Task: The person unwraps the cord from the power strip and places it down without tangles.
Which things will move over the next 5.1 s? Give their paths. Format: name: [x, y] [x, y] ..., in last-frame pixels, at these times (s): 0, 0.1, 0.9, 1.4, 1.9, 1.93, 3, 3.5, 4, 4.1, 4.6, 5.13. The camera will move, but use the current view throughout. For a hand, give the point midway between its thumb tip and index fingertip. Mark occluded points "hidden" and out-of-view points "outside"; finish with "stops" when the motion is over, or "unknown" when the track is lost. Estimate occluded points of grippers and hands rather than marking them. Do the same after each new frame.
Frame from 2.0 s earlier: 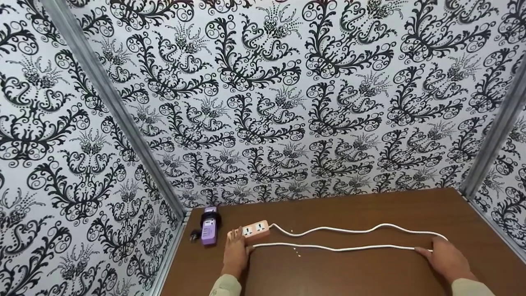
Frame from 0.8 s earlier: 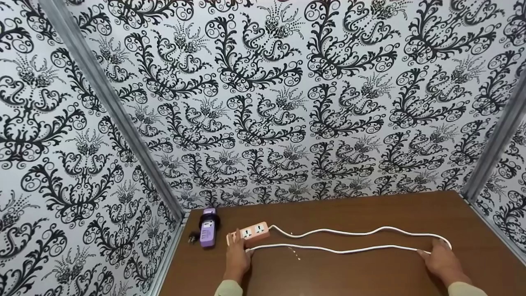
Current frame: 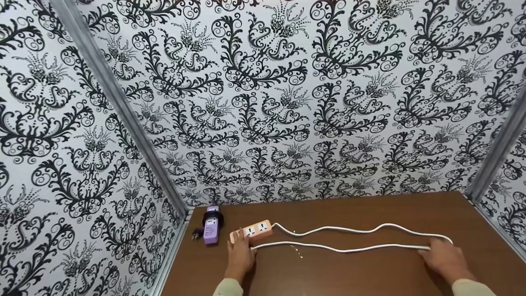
purple power strip with black cord: [212, 225] [212, 225] [211, 222] [210, 227] [198, 224] [197, 223] [283, 227] [294, 229] [298, 230] [298, 233] [308, 252] [277, 238]
left hand: [254, 246] [255, 246] [211, 236] [212, 242] [202, 242] [201, 241] [287, 246] [300, 246] [303, 245] [302, 247] [304, 265] [283, 257]
right hand: [423, 247] [416, 244] [406, 251] [408, 255] [403, 256] [403, 257] [351, 264] [316, 259] [312, 264] [311, 259] [332, 232] [360, 266]

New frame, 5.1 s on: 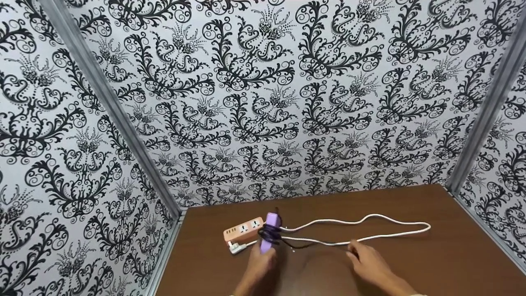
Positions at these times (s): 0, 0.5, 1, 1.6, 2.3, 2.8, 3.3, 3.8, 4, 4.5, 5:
purple power strip with black cord: [270, 233] [266, 240] [269, 242] [275, 242] [285, 243] [290, 252] [275, 247] [272, 246] [272, 246] [278, 243] [279, 242]
left hand: [275, 251] [269, 256] [272, 260] [279, 257] [289, 259] [288, 267] [277, 264] [275, 263] [276, 264] [282, 261] [283, 258]
right hand: [349, 256] [359, 274] [360, 274] unknown

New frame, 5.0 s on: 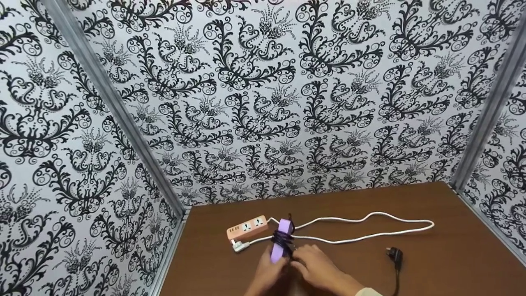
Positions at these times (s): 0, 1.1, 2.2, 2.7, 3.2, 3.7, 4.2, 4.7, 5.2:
purple power strip with black cord: [281, 240] [269, 250] [263, 248] [265, 247] [268, 246] [275, 243] [278, 247] [280, 253] [264, 252]
left hand: [286, 256] [272, 266] [265, 267] [269, 265] [273, 265] [281, 258] [280, 263] [278, 272] [267, 269]
right hand: [293, 264] [327, 231] [328, 265] [328, 257] [312, 254] [286, 265] [287, 254] [295, 238] [312, 223]

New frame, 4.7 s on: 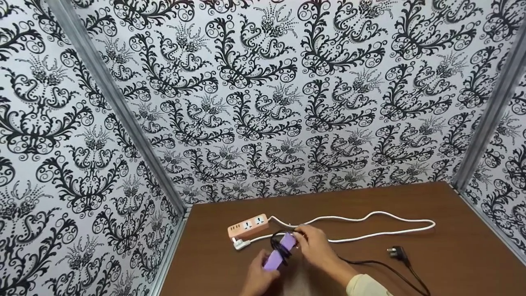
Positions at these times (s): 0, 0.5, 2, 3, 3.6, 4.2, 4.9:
purple power strip with black cord: [280, 252] [265, 250] [272, 253] [279, 246] [280, 244] [274, 250] [274, 252]
left hand: [278, 270] [267, 267] [273, 273] [281, 264] [284, 262] [276, 268] [274, 271]
right hand: [295, 236] [313, 222] [336, 263] [300, 260] [294, 261] [316, 236] [339, 256]

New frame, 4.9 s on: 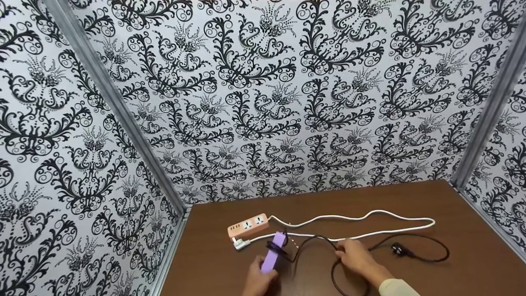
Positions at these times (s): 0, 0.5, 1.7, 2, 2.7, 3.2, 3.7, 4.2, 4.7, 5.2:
purple power strip with black cord: [274, 252] [274, 250] [281, 248] [284, 251] [281, 253] [266, 248] [267, 251] [270, 250] [274, 248] [279, 246]
left hand: [275, 271] [276, 269] [285, 267] [287, 268] [281, 272] [271, 267] [270, 269] [274, 269] [278, 267] [284, 265]
right hand: [339, 255] [334, 244] [299, 264] [297, 262] [314, 235] [338, 239] [335, 251] [331, 248] [316, 240] [300, 255]

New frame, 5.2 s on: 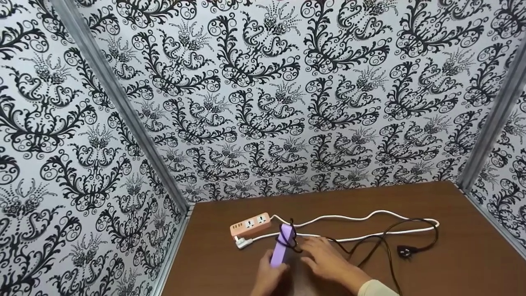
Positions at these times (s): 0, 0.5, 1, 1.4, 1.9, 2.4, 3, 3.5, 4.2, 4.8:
purple power strip with black cord: [281, 245] [281, 249] [273, 248] [269, 247] [270, 247] [269, 246] [274, 246] [281, 245] [269, 249] [256, 255]
left hand: [285, 264] [285, 267] [278, 267] [274, 266] [275, 266] [275, 264] [279, 265] [285, 265] [273, 262] [252, 265]
right hand: [302, 255] [302, 252] [319, 228] [337, 232] [344, 248] [340, 241] [320, 233] [299, 249] [324, 225] [373, 226]

